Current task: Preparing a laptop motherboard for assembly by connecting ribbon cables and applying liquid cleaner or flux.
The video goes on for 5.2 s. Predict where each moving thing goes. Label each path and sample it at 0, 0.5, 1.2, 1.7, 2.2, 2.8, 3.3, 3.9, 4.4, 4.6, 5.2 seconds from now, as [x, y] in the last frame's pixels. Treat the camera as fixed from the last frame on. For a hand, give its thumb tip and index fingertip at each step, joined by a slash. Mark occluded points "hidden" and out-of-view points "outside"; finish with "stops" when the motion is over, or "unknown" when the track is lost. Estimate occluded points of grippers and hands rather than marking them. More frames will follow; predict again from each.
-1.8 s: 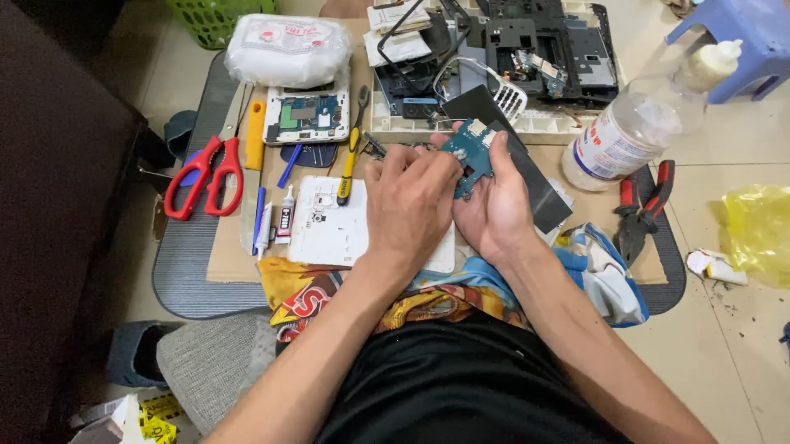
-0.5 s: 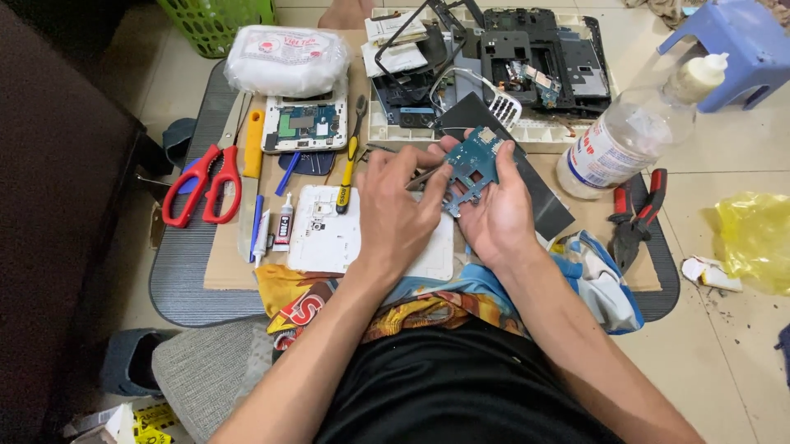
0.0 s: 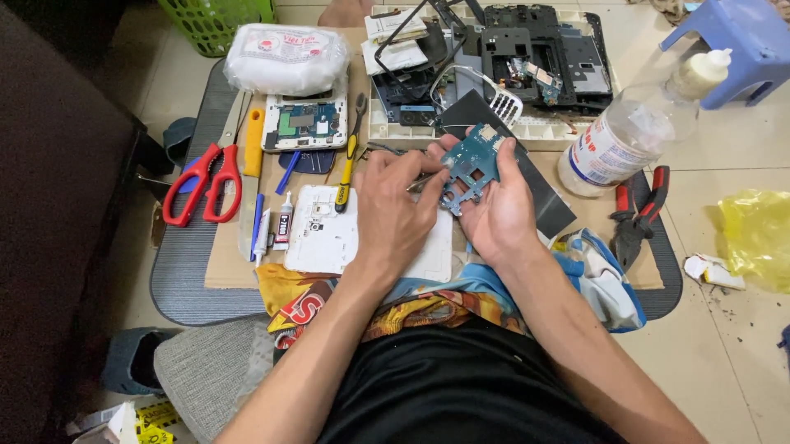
metal tweezers with cotton wad: [423, 180] [437, 185] [445, 195] [445, 191] [441, 195] [434, 189] [428, 186] [442, 192] [449, 205] [443, 198] [449, 203]
left hand: [445, 170]/[442, 171] [461, 175]/[457, 179] [467, 182]/[463, 190] [468, 177]/[467, 184] [465, 184]/[460, 188] [455, 172]/[456, 177] [453, 170]/[450, 174] [465, 179]/[465, 183] [474, 191]/[470, 196] [469, 184]/[466, 188] [474, 190]/[470, 194]
right hand: [519, 136]/[470, 126] [517, 141]/[468, 134] [516, 137]/[455, 147] [517, 139]/[456, 149] [538, 135]/[456, 144] [531, 137]/[457, 141] [516, 145]/[469, 129] [532, 141]/[464, 129] [536, 140]/[462, 129] [531, 141]/[459, 131] [528, 135]/[458, 127]

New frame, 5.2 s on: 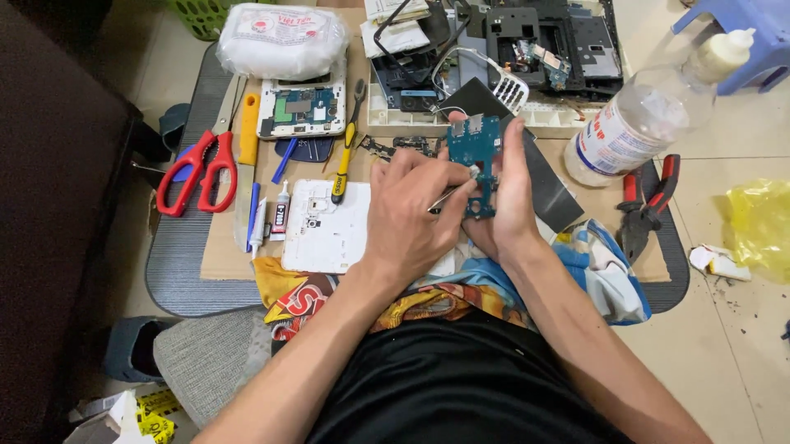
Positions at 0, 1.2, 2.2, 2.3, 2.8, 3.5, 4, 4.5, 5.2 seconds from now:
metal tweezers with cotton wad: [448, 192] [435, 185] [431, 184] [428, 185] [448, 198] [468, 189] [467, 178] [466, 180] [462, 175]
left hand: [474, 179]/[470, 184] [470, 178]/[462, 173] [454, 173]/[455, 171] [459, 171]/[456, 173] [477, 182]/[474, 182] [472, 189]/[478, 191] [470, 184]/[472, 190] stops
right hand: [532, 120]/[457, 113] [503, 121]/[450, 143] [485, 138]/[454, 122] [481, 141]/[452, 122] [483, 138]/[454, 121] [464, 151]/[447, 130] [463, 147]/[442, 131] [461, 153]/[442, 134] [479, 133]/[451, 139]

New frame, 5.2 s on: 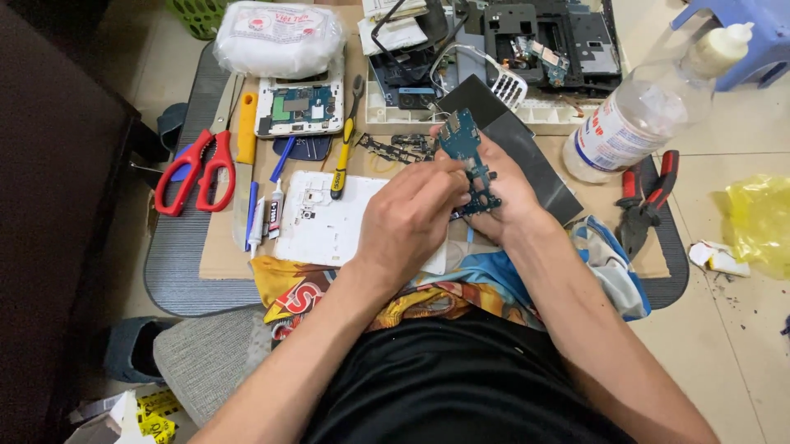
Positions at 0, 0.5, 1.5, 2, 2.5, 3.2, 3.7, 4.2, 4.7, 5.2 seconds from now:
metal tweezers with cotton wad: [460, 173] [463, 172] [461, 172] [461, 172] [464, 173] [457, 176] [388, 155] [419, 170] [430, 173] [404, 155]
left hand: [466, 179]/[467, 190] [467, 178]/[467, 183] [463, 180]/[465, 183] [463, 176]/[463, 179] [465, 184]/[465, 182] [467, 183]/[461, 187] [409, 145]/[409, 144] [436, 164]/[435, 164] [443, 171]/[447, 170] [424, 154]/[419, 148]
right hand: [477, 132]/[449, 137] [462, 131]/[462, 133] [463, 141]/[441, 123] [462, 146]/[444, 124] [453, 147]/[439, 131] [454, 146]/[435, 128] [473, 130]/[459, 117] [476, 137]/[480, 141] [478, 141]/[485, 153] [475, 140]/[481, 147]

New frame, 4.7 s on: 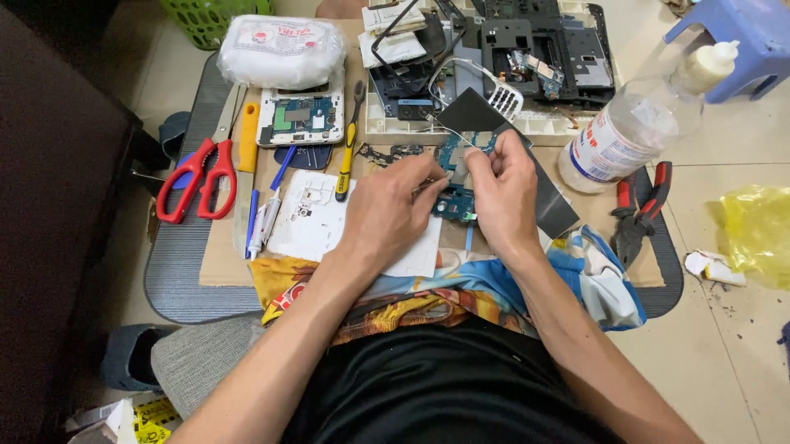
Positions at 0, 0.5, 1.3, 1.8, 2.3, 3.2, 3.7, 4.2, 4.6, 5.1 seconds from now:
metal tweezers with cotton wad: [427, 184] [402, 166] [420, 177] [421, 179] [421, 181] [425, 183] [422, 185] [420, 184] [419, 181] [425, 180]
left hand: [439, 182]/[443, 181] [421, 165]/[416, 160] [442, 172]/[439, 165] [447, 178]/[442, 171] [447, 178]/[443, 175] [437, 176]/[437, 179] [436, 176]/[437, 180] [435, 179]/[436, 185] [433, 178]/[433, 182] [435, 172]/[438, 178]
right hand: [475, 152]/[481, 164] [471, 151]/[477, 158] [458, 155]/[473, 143] [458, 157]/[473, 143] [458, 158]/[469, 144] [470, 163]/[475, 152] [474, 164]/[481, 151] [474, 162]/[478, 151] stops

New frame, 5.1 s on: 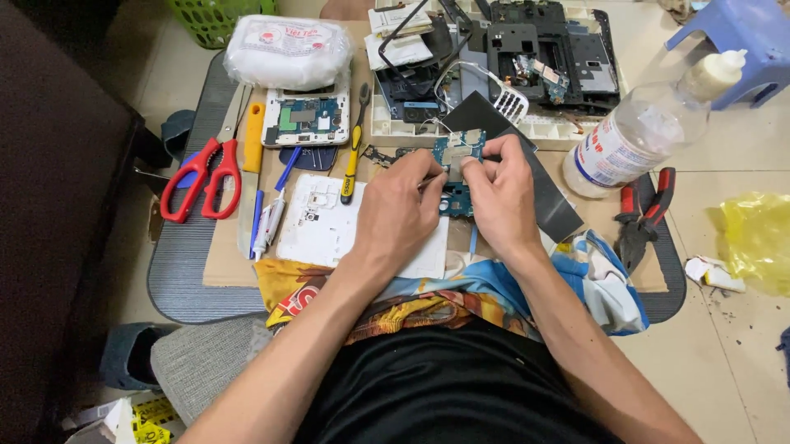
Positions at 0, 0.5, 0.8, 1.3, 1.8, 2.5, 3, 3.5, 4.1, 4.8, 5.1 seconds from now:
metal tweezers with cotton wad: [428, 181] [426, 182] [426, 182] [428, 183] [423, 172] [423, 176] [416, 171] [426, 181] [419, 180] [405, 174] [408, 170]
left hand: [438, 173]/[441, 180] [438, 176]/[439, 185] [437, 174]/[438, 182] [440, 176]/[443, 184] [434, 163]/[437, 171] [438, 168]/[438, 177] [428, 167]/[429, 171] [441, 178]/[442, 180] [428, 174]/[427, 180] [416, 171]/[414, 171] [416, 169]/[418, 170]

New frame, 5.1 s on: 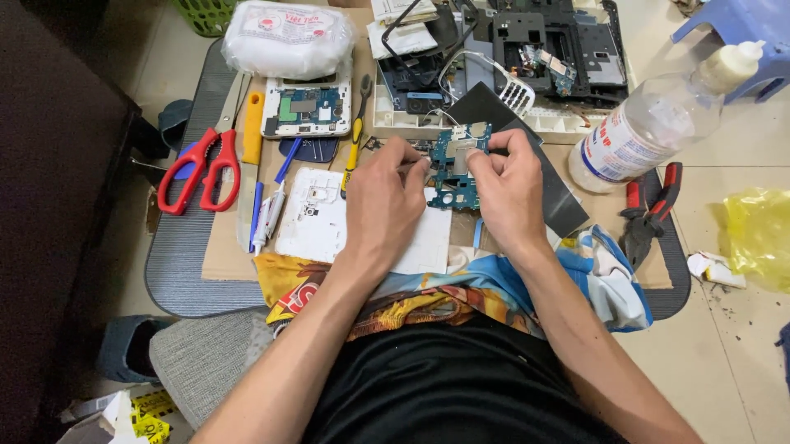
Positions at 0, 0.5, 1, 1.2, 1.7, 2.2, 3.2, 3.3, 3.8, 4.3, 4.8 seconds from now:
blue-green circuit board: [459, 165] [468, 158] [476, 142] [484, 135] [484, 140] [477, 156] [463, 162] [460, 163] [460, 161] [460, 161] [461, 144]
metal tweezers with cotton wad: [410, 163] [415, 172] [396, 157] [409, 162] [412, 162] [414, 166] [406, 164] [401, 162] [400, 173] [409, 181] [385, 163]
left hand: [418, 162]/[420, 163] [434, 165]/[434, 169] [414, 155]/[410, 153] [422, 161]/[418, 157] [425, 156]/[426, 160] [431, 165]/[427, 167] [426, 161]/[424, 159] [424, 157]/[419, 155] [421, 174]/[411, 171] [422, 180]/[416, 177] [411, 162]/[404, 164]
right hand: [478, 156]/[482, 144] [484, 148]/[491, 139] [484, 142]/[500, 142] [497, 140]/[514, 137] [488, 147]/[505, 148] [484, 179]/[505, 216] [456, 191]/[471, 119] [452, 191]/[469, 122] [455, 169]/[472, 124] [455, 162]/[474, 131] [494, 131]/[482, 131]

